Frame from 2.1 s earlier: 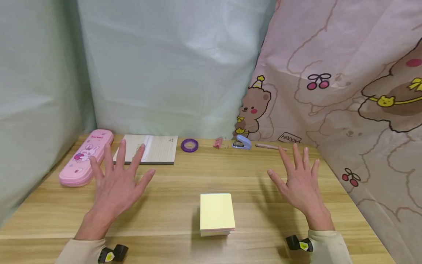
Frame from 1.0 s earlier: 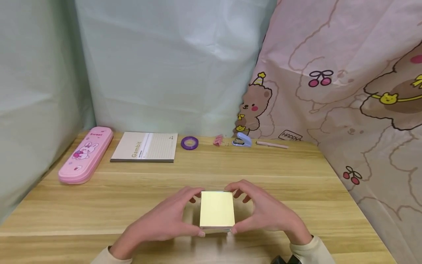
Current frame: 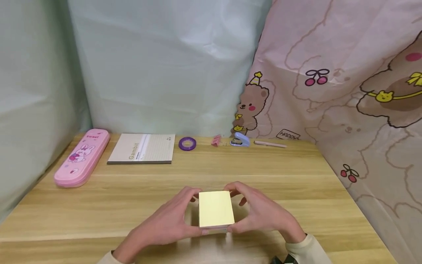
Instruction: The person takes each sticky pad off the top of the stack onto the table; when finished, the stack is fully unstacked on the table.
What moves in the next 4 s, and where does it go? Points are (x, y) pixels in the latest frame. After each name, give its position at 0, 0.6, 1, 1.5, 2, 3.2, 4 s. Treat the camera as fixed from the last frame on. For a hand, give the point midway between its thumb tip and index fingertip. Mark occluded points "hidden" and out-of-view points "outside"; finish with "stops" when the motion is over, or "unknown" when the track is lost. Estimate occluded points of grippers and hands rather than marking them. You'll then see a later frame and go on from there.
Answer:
yellow sticky pad: (216, 208) (229, 186) (224, 166) (201, 157) (193, 162) (190, 161) (190, 161)
right hand: (218, 210) (228, 189) (225, 169) (202, 158) (194, 161) (190, 163) (217, 156)

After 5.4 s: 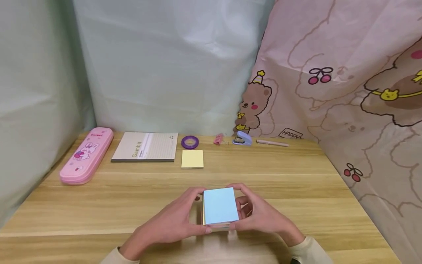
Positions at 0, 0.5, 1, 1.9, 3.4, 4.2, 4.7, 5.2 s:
blue sticky pad: (220, 205) (223, 204) (229, 193) (231, 171) (222, 156) (218, 158) stops
right hand: (221, 208) (224, 205) (229, 195) (230, 172) (222, 156) (217, 158) (217, 160) (222, 155)

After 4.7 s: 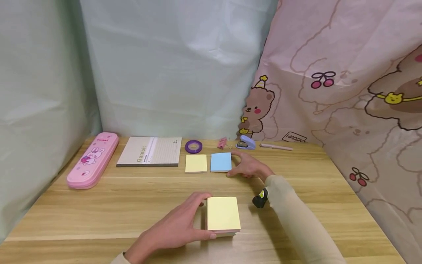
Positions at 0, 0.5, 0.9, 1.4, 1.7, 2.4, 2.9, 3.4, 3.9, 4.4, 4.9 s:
yellow sticky pad: (224, 213) (224, 213) (224, 213) (224, 213) (224, 213) (223, 212) (224, 211) (227, 210) (232, 206) (238, 196) (244, 185)
right hand: (221, 163) (226, 159) (231, 171) (229, 206) (226, 214) (224, 214) (225, 214) (228, 210) (233, 206) (239, 197) (244, 187)

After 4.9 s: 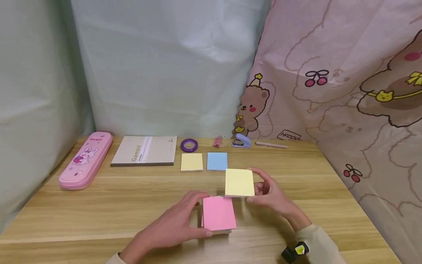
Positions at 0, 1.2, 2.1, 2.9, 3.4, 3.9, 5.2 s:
yellow sticky pad: (239, 183) (247, 162) (245, 160) (244, 163) stops
right hand: (240, 185) (248, 164) (244, 161) (245, 164) (245, 166) (242, 157) (220, 215)

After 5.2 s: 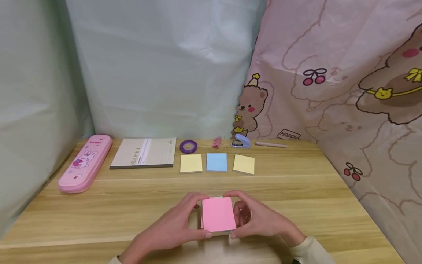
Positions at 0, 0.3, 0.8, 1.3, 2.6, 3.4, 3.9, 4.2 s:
pink sticky pad: (218, 214) (219, 214) (219, 213) (223, 211) (271, 178) (272, 175) stops
right hand: (220, 216) (219, 216) (220, 215) (224, 211) (271, 179) (272, 176) stops

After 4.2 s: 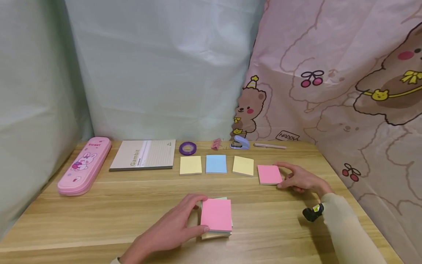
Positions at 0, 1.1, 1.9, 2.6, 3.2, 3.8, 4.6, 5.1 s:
pink sticky pad: (216, 214) (216, 214) (216, 214) (216, 214) (216, 214) (218, 213) (220, 212) (229, 202)
right hand: (270, 175) (257, 167) (237, 191) (217, 216) (217, 218) (219, 216) (221, 214) (231, 203)

